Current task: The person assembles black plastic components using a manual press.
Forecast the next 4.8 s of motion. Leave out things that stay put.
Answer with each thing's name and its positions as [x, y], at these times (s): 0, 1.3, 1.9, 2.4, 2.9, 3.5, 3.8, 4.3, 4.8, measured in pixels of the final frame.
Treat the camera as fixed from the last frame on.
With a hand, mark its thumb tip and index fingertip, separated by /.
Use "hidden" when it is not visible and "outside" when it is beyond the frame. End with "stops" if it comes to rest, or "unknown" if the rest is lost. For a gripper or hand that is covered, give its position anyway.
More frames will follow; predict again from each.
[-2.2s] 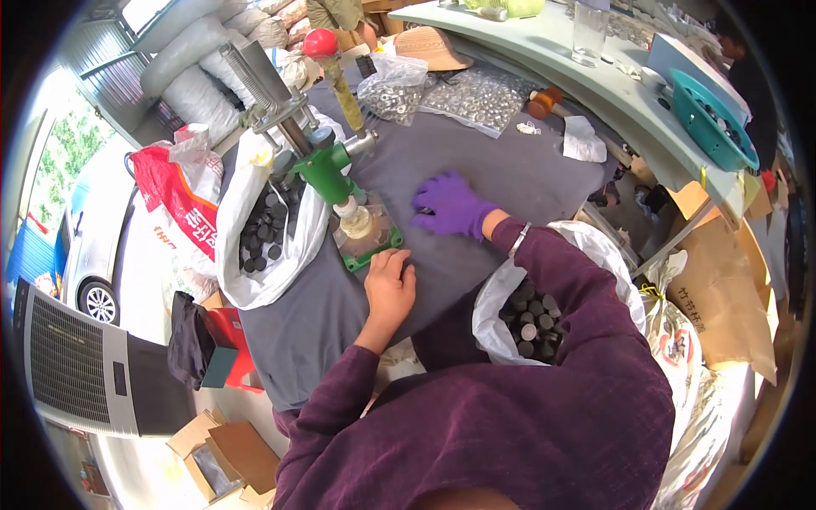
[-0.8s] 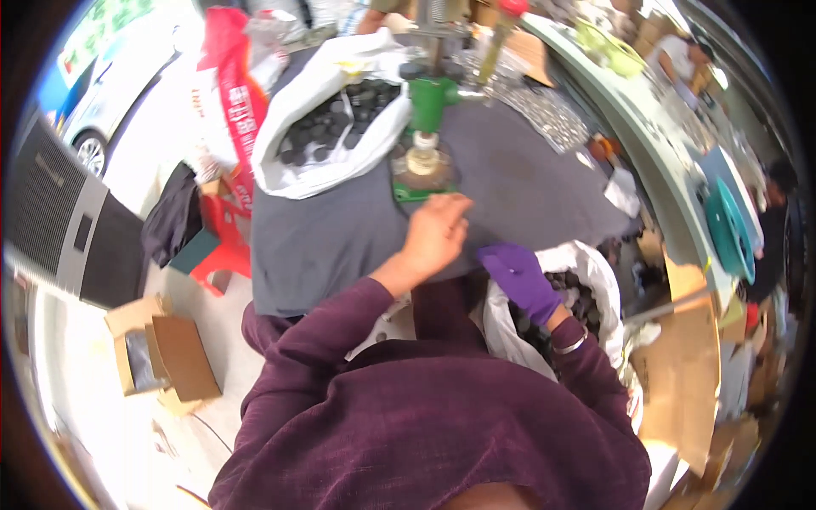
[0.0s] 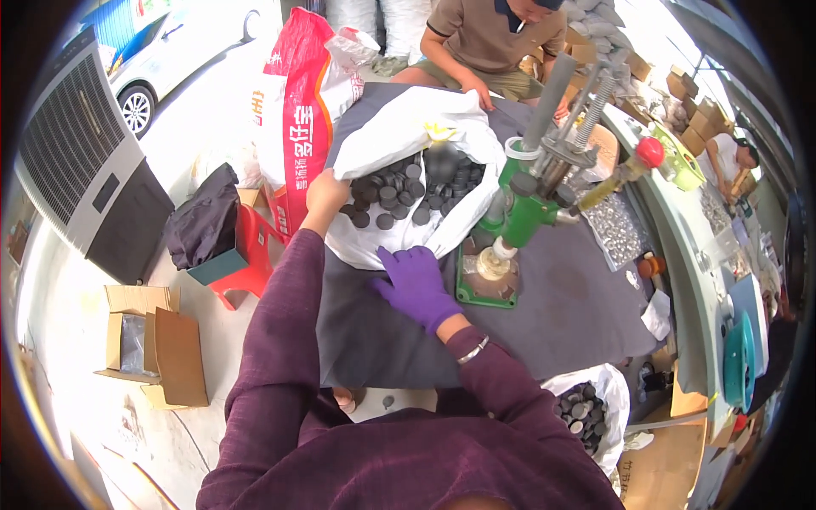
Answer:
white woven sack of black caps: [411, 178] [424, 169] [416, 168] [417, 172] [418, 193] stops
black round plastic cap: hidden hidden hidden hidden hidden [434, 223] [480, 248] [486, 252] [493, 256]
left hand: [344, 184]/[331, 172] [419, 188]/[432, 174] [464, 185]/[465, 176] [423, 230]/[432, 210] [404, 223]/[403, 216] [438, 231]/[435, 212] [485, 251]/[485, 235] [490, 261]/[477, 217] [493, 268]/[477, 224]
right hand: [375, 280]/[380, 250] [380, 278]/[378, 271] [373, 269]/[367, 265] [380, 277]/[379, 274] [428, 334]/[424, 304] [642, 232]/[641, 210] [666, 176]/[657, 156] [648, 104]/[624, 97] [653, 123]/[632, 104]

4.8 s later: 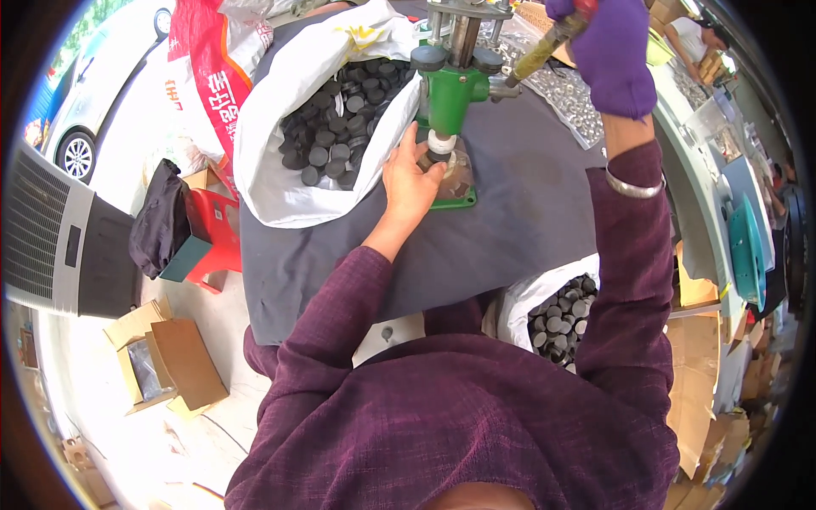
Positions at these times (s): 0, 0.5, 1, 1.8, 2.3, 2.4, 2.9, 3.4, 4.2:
press lever with red knob: [548, 45] [536, 153] [560, 78] [558, 61] [560, 65] [551, 60] [552, 59] stops
black round plastic cap: [437, 156] [437, 155] [452, 153] [476, 150] stops
black round plastic cap: hidden hidden hidden hidden hidden hidden hidden [387, 207] [425, 153]
left hand: [444, 169]/[414, 126] [440, 159]/[413, 120] [411, 125]/[423, 124] [442, 114]/[449, 108] [332, 160]/[332, 145] [340, 162]/[336, 149] [342, 153]/[335, 147] [381, 222]/[375, 208] [440, 164]/[426, 144]
right hand: outside [563, 204]/[548, 183] [612, 28]/outside outside outside outside outside outside outside

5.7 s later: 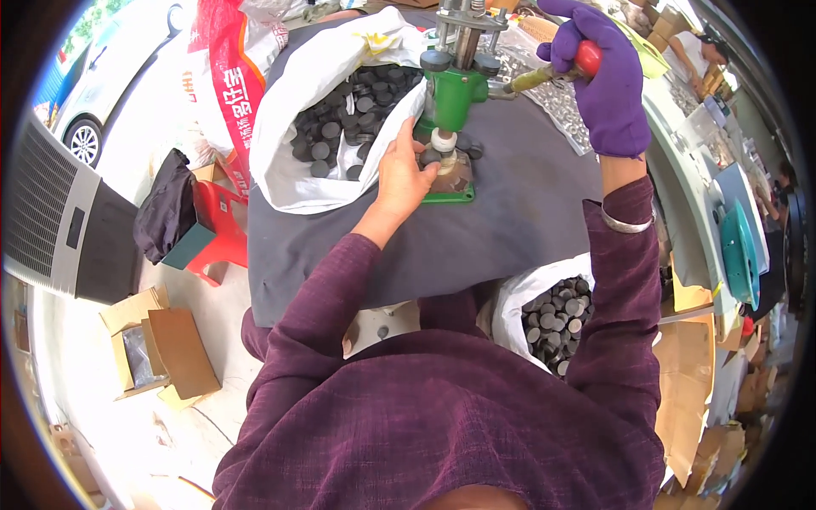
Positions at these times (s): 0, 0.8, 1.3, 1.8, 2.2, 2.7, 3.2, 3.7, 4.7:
press lever with red knob: [542, 75] [520, 141] [542, 73] [545, 70] [547, 72] [526, 143] [545, 104] [538, 64] [521, 138]
black round plastic cap: hidden hidden hidden hidden hidden hidden [356, 171] [388, 154] hidden
left hand: [435, 169]/[409, 119] [334, 166]/[333, 154] [332, 165]/[324, 157] [434, 169]/[433, 151] [438, 167]/[416, 134] [433, 161]/[413, 127] [356, 181]/[358, 161] [392, 165]/[375, 124] [361, 160]/[367, 148]
right hand: [599, 16]/[551, 11] [549, 183]/[528, 173] [579, 14]/[539, 8] [592, 9]/[548, 8] [597, 9]/[550, 8] [555, 187]/[533, 183] [586, 82]/[546, 72] outside [542, 186]/[520, 173]

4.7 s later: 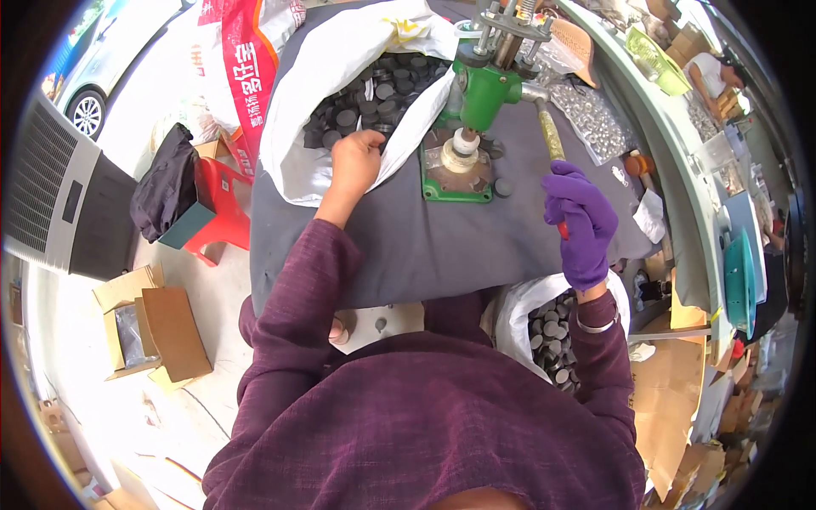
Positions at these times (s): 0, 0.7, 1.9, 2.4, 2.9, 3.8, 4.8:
press lever with red knob: [555, 147] [582, 102] [553, 147] [583, 106] [584, 98] stops
black round plastic cap: [380, 144] [440, 150] hidden hidden hidden hidden hidden
left hand: [377, 147]/[383, 136] [436, 147]/[431, 141] [390, 129]/[394, 111] [385, 129]/[378, 125] [391, 131]/[382, 126] [385, 116]/[388, 98] [377, 141]/[380, 111]
right hand: [570, 199]/[549, 183] [634, 68]/[593, 51] [564, 202]/[547, 190] [632, 82]/[590, 70] [637, 58]/[595, 49] [639, 53]/[594, 42] [639, 54]/[594, 40]

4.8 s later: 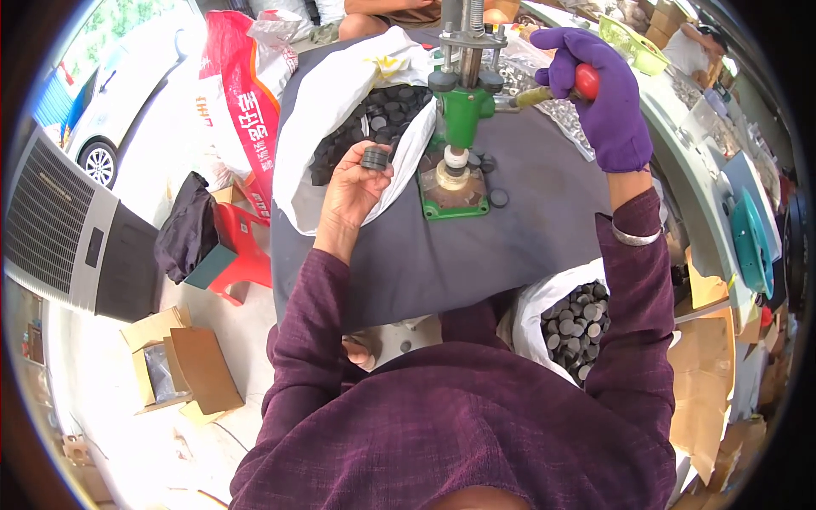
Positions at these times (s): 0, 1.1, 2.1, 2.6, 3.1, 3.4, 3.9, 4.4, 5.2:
press lever with red knob: [541, 93] [540, 94] [541, 96] [539, 96] [541, 96] [540, 96] [535, 120] [539, 126] [538, 132]
black round plastic cap: [375, 158] [354, 160] [372, 165] [396, 220] [403, 211] [440, 172] [444, 170] hidden hidden
left hand: [373, 172]/[372, 145] [346, 154]/[353, 146] [377, 175]/[370, 156] [395, 233]/[391, 205] [414, 220]/[401, 186] [445, 185]/[424, 143] [450, 180]/[420, 138] stops
right hand: [581, 42]/[539, 42] [586, 37]/[542, 41] [591, 35]/[547, 44] [588, 32]/[548, 39] [590, 34]/[551, 39] [590, 36]/[548, 41] [589, 105]/[554, 104] [580, 122]/[548, 114] [570, 143]/[546, 135]

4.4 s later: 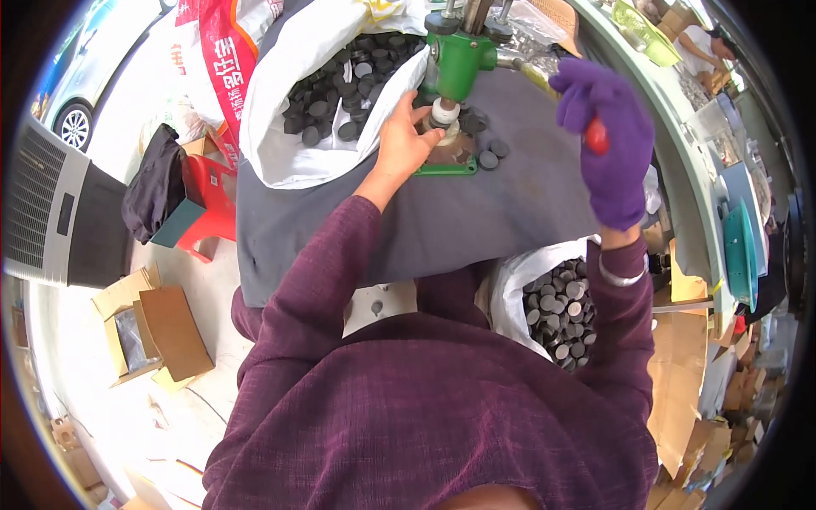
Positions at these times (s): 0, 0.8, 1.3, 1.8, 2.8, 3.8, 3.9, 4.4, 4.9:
press lever with red knob: [552, 87] [551, 93] [548, 39] [553, 39] [552, 32] [554, 29] [558, 31] [557, 28] [549, 23]
black round plastic cap: hidden hidden [405, 117] [406, 125] [432, 145] [402, 144] [394, 147] [399, 152] [399, 189]
left hand: [441, 136]/[415, 94] [443, 134]/[416, 91] [410, 124]/[393, 97] [398, 128]/[402, 113] [436, 154]/[436, 136] [379, 132]/[414, 133] [375, 131]/[413, 140] [377, 132]/[413, 145] [391, 211]/[390, 168]
right hand: [599, 91]/[564, 75] [586, 110]/[559, 98] outside outside outside outside outside outside outside

